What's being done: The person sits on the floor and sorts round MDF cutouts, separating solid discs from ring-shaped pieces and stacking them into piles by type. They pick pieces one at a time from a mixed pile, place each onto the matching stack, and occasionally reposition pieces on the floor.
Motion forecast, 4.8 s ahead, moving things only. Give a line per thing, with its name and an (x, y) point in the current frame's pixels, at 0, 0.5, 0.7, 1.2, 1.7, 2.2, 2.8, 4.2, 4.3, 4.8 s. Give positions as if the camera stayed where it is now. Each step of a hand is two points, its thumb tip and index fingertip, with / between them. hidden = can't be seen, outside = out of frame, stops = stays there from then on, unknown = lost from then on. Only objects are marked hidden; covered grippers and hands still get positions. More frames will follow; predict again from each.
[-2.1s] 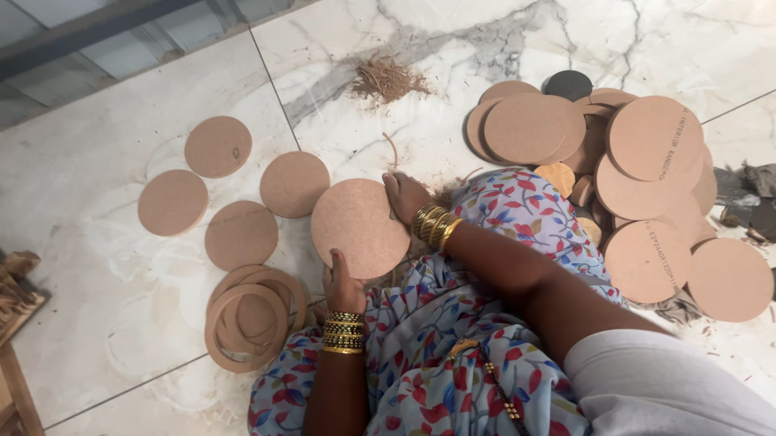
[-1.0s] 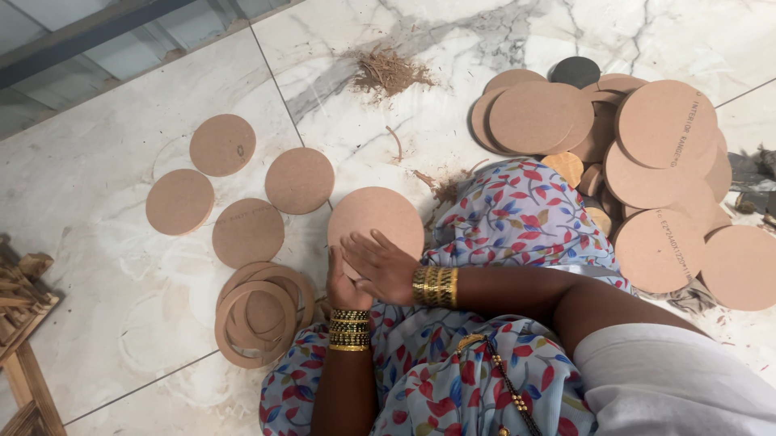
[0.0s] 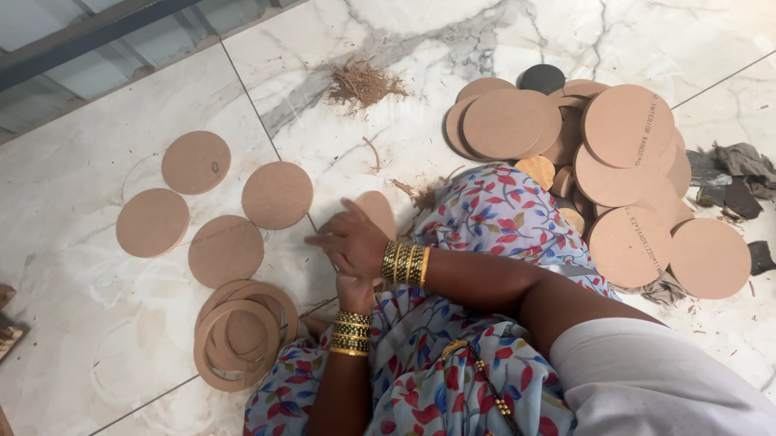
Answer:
large solid MDF disc: (373, 218) (382, 208) (387, 213) (392, 209) (393, 224) (391, 221) (394, 209) (639, 92) (637, 89) (623, 103)
MDF ring: (236, 345) (236, 345) (236, 345) (236, 345) (236, 345) (236, 345) (236, 345) (236, 345) (236, 345) (264, 336)
small folded sandpaper piece: hidden hidden hidden hidden hidden hidden hidden (595, 142) (584, 141) (471, 163)
left hand: (374, 261)/(368, 247) (385, 233)/(365, 223) (387, 232)/(373, 225) (392, 247)/(374, 245) (394, 250)/(379, 249) (395, 247)/(378, 251) (396, 243)/(381, 246) (338, 252)/(335, 246) (315, 258)/(311, 254) (259, 327)/(235, 353)
right hand: (335, 248)/(317, 233) (355, 207)/(342, 197) (369, 178)/(359, 176) (351, 219)/(342, 214) (385, 178)/(382, 178) (379, 177)/(375, 179) (361, 206)/(355, 205) (611, 120)/(609, 123) (599, 113)/(599, 117) (470, 143)/(464, 139)

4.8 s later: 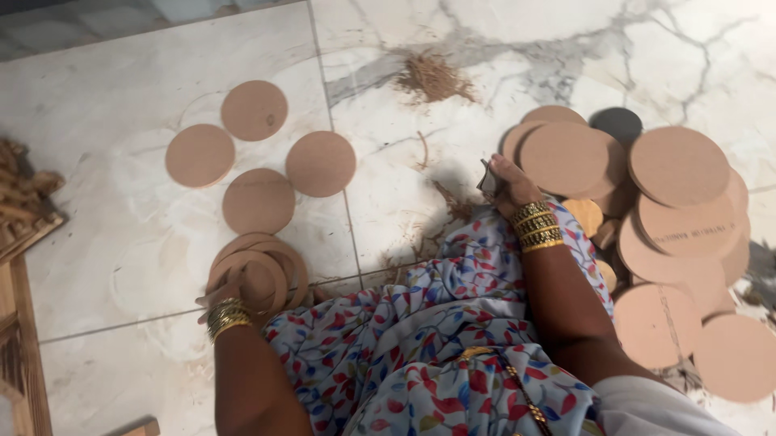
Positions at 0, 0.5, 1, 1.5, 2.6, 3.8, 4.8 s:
MDF ring: (246, 286) (243, 312) (317, 249) (389, 237) (375, 244) (379, 242) (378, 229)
small folded sandpaper piece: (490, 183) (487, 186) (481, 192) (430, 196) hidden hidden hidden
left hand: (233, 275)/(205, 292) (229, 291)/(230, 311) (310, 239)/(312, 241) (393, 249)/(391, 248) (383, 251)/(383, 251) (378, 253)/(381, 252) (384, 254)/(373, 247)
right hand: (494, 161)/(490, 156) (494, 176)/(486, 167) (487, 171)/(475, 172) (428, 191)/(422, 193) (375, 212)/(371, 210) (382, 194)/(375, 198) (352, 249)/(356, 236)

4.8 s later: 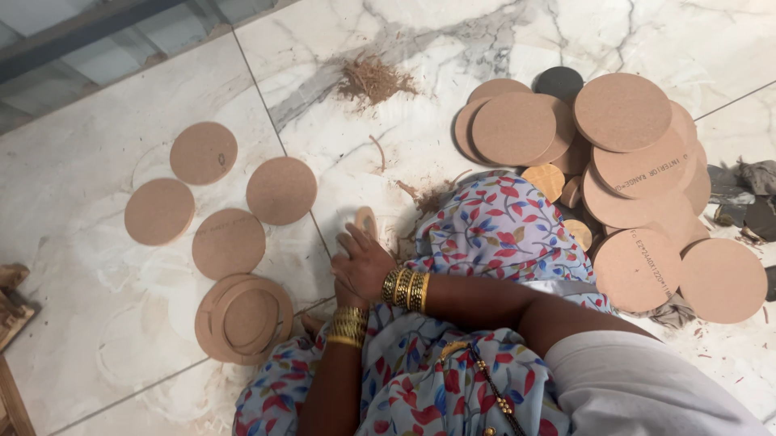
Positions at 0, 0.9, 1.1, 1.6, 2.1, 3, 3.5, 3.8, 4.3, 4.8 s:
MDF ring: (364, 237) (374, 239) (372, 236) (373, 247) (363, 252) (359, 250) (359, 253) (360, 248) (363, 242) (353, 248)
left hand: (372, 262)/(360, 258) (376, 265)/(362, 263) (367, 263)/(357, 261) (370, 260)/(362, 266) (365, 258)/(356, 264) (360, 257)/(351, 265) (361, 258)/(348, 253) (359, 255)/(347, 261) (331, 252)/(346, 260) (325, 253)/(339, 258)
right hand: (337, 266)/(338, 251) (342, 261)/(343, 249) (339, 252)/(338, 244) (368, 192)/(368, 209) (346, 219)/(350, 211) (335, 217)/(336, 216) (344, 230)/(346, 227) (361, 219)/(361, 222) (337, 233)/(330, 209) (339, 212)/(339, 190)

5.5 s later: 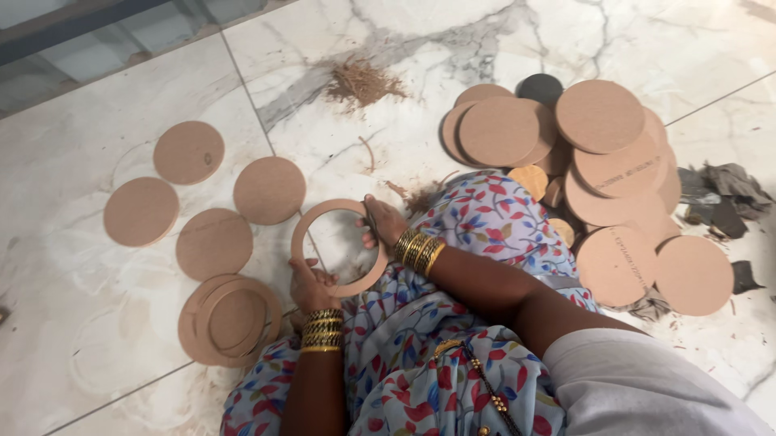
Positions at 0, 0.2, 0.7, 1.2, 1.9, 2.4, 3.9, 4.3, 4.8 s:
MDF ring: (339, 247) (333, 246) (449, 113) (634, 181) stops
MDF ring: (238, 319) (238, 319) (238, 319) (238, 319) (244, 304) (247, 293) (354, 243) (351, 242) (346, 236)
small folded sandpaper piece: (370, 218) (371, 226) (478, 162) (572, 167) (446, 163) (440, 162) hidden hidden hidden
left hand: (292, 259)/(313, 263) (284, 266)/(308, 264) (322, 255)/(325, 253) (337, 258)/(338, 253) (227, 307)/(191, 335) (223, 309)/(204, 320) (357, 252)/(357, 252) (355, 247)/(354, 248) (352, 251)/(350, 255)
right hand: (369, 193)/(361, 208) (370, 211)/(360, 223) (483, 140)/(477, 148) (607, 149)/(579, 149) (443, 136)/(431, 146) (436, 137)/(426, 149) (337, 204)/(332, 202) (333, 203)/(327, 206) (322, 232)/(311, 225)

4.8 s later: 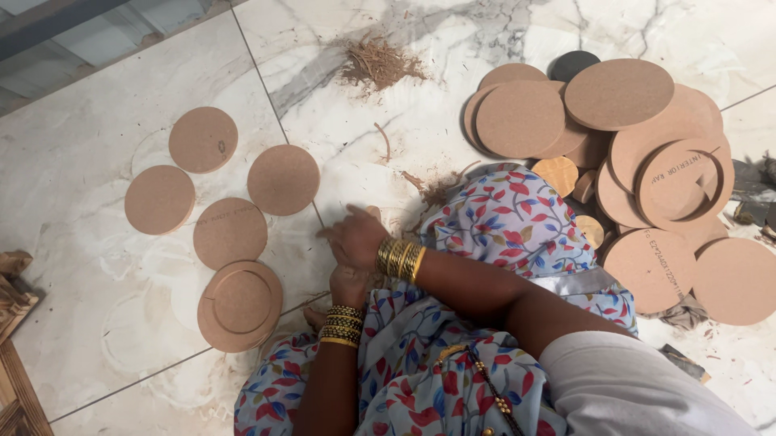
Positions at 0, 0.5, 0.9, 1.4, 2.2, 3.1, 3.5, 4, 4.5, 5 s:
MDF ring: (360, 242) (360, 256) (367, 251) (365, 240) (368, 245) (353, 245) (360, 246) (359, 241) (337, 242) (314, 242)
small folded sandpaper piece: hidden hidden hidden hidden hidden hidden hidden hidden (361, 219) (350, 200)
left hand: (366, 260)/(363, 264) (367, 260)/(362, 255) (361, 261)/(361, 253) (369, 256)/(358, 259) (362, 259)/(356, 254) (336, 251)/(343, 251) (335, 252)/(340, 253) (335, 244)/(335, 238) (297, 249)/(313, 237) (265, 253)/(290, 236)
right hand: (333, 246)/(321, 238) (350, 247)/(339, 234) (364, 204)/(353, 207) (335, 248)/(327, 243) (337, 231)/(331, 225) (354, 232)/(349, 211) (352, 205)/(360, 187) (328, 219)/(322, 194) (353, 202)/(354, 204) (341, 182)/(354, 166)

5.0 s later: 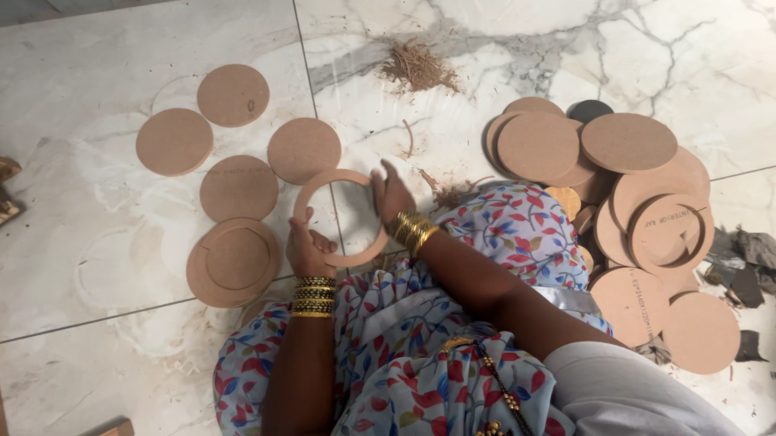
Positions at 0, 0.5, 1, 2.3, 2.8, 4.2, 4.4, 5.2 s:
MDF ring: (341, 218) (335, 213) (340, 214) (375, 227) (370, 231) (377, 221) stops
small folded sandpaper piece: (375, 190) (375, 187) (380, 189) (389, 201) hidden hidden (385, 176) hidden
left hand: (290, 218)/(314, 210) (281, 217)/(307, 206) (285, 215)/(311, 205) (363, 234)/(358, 218) (371, 243)/(364, 225) (367, 238)/(357, 217) (369, 235)/(364, 221) (369, 228)/(361, 226)
right hand: (372, 171)/(383, 161) (377, 164)/(383, 158) (387, 164)/(387, 162) (392, 188)/(392, 202) (368, 190)/(365, 185) (358, 193)/(341, 181) (385, 168)/(380, 166) (349, 202)/(338, 189)

